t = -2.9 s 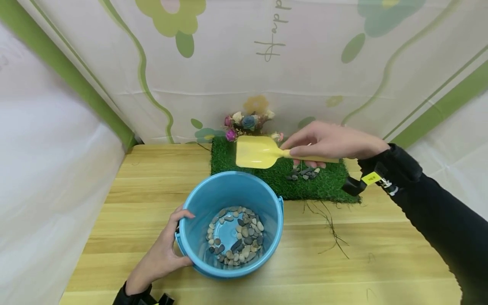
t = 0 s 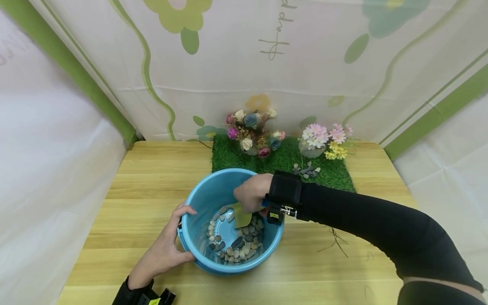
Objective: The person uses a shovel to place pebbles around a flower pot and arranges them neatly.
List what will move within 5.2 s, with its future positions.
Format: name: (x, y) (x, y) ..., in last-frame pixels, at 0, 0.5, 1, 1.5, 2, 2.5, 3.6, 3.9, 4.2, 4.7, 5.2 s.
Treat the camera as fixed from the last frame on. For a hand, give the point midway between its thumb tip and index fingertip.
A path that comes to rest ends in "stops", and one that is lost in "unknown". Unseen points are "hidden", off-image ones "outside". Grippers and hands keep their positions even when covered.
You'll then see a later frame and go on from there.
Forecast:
yellow toy shovel: (245, 213) (241, 213) (233, 215) (228, 221) (229, 224) (230, 225) (231, 229) (233, 228) (233, 226) (238, 218) (258, 184)
scoop of light gray pebbles: hidden hidden hidden hidden hidden hidden (213, 246) (214, 247) (212, 246) (213, 238) (231, 195)
right hand: (249, 210) (246, 213) (239, 216) (239, 223) (240, 226) (242, 226) (244, 223) (246, 223) (242, 221) (248, 210) (272, 179)

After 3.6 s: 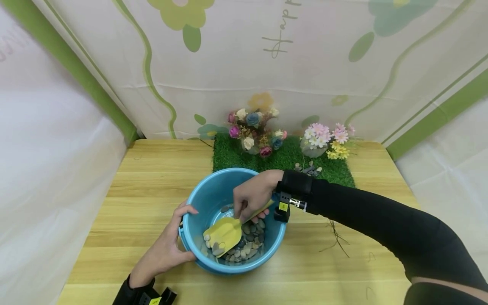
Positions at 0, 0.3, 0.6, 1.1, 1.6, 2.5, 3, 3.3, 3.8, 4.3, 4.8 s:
yellow toy shovel: (233, 229) (234, 228) (234, 226) (240, 218) (261, 184) (288, 171) (283, 170) (282, 169) (283, 167) (290, 169) (288, 156)
scoop of light gray pebbles: (215, 247) (215, 247) (214, 246) (215, 238) (233, 195) (266, 169) stops
right hand: (246, 223) (248, 223) (244, 221) (250, 210) (275, 179) (297, 172) (291, 171) (288, 171) (289, 167) (299, 171) (301, 158)

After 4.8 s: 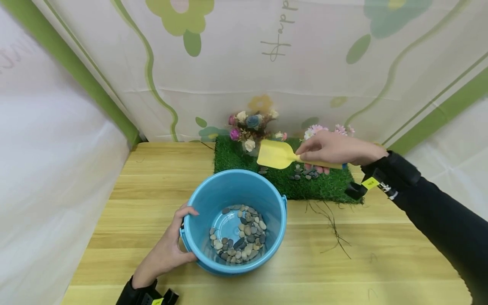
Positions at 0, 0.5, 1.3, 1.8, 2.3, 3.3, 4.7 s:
yellow toy shovel: (287, 157) (258, 172) (236, 212) (233, 219) (231, 220) (233, 224) (238, 222)
right hand: (300, 159) (270, 175) (248, 210) (241, 213) (243, 216) (244, 219) (248, 211)

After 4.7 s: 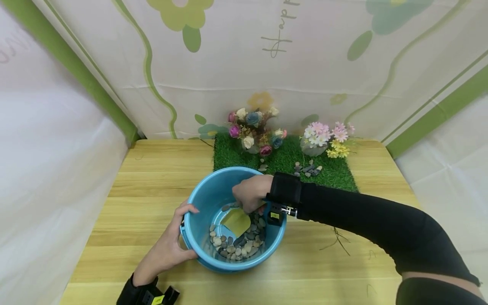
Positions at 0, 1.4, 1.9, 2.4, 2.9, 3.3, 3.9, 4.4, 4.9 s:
yellow toy shovel: (239, 219) (234, 226) (234, 225) (234, 226) (232, 226) (233, 226) (233, 226) (240, 213) (263, 175)
dark gray oval pebble: hidden (226, 244) (225, 243) (224, 243) (217, 249) (219, 250) (219, 248) (216, 237) (235, 187)
right hand: (248, 209) (244, 221) (241, 220) (241, 218) (238, 218) (238, 218) (240, 218) (250, 205) (276, 171)

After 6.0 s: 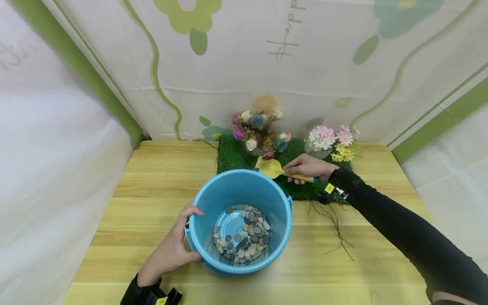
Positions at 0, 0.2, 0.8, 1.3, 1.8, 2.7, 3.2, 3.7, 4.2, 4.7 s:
yellow toy shovel: (278, 170) (279, 170) (280, 171) (288, 174) (300, 178) (298, 176) (282, 174) (276, 176) (284, 162) (249, 181)
dark gray oval pebble: (257, 169) (260, 168) (262, 171) (266, 171) (275, 170) (270, 165) (261, 169) hidden hidden hidden
right hand: (286, 172) (286, 171) (288, 171) (299, 177) (314, 186) (314, 185) (292, 180) (285, 181) (297, 172) (266, 186)

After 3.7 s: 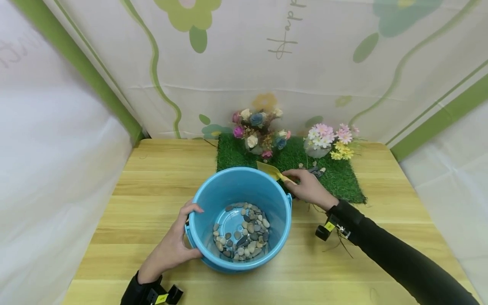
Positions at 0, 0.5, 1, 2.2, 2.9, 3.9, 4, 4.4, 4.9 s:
yellow toy shovel: (275, 174) (284, 160) (249, 178) (239, 217) (236, 222) (236, 227) stops
right hand: (285, 179) (297, 170) (266, 184) (247, 211) (248, 220) (249, 225) (249, 225) (250, 221) (247, 224)

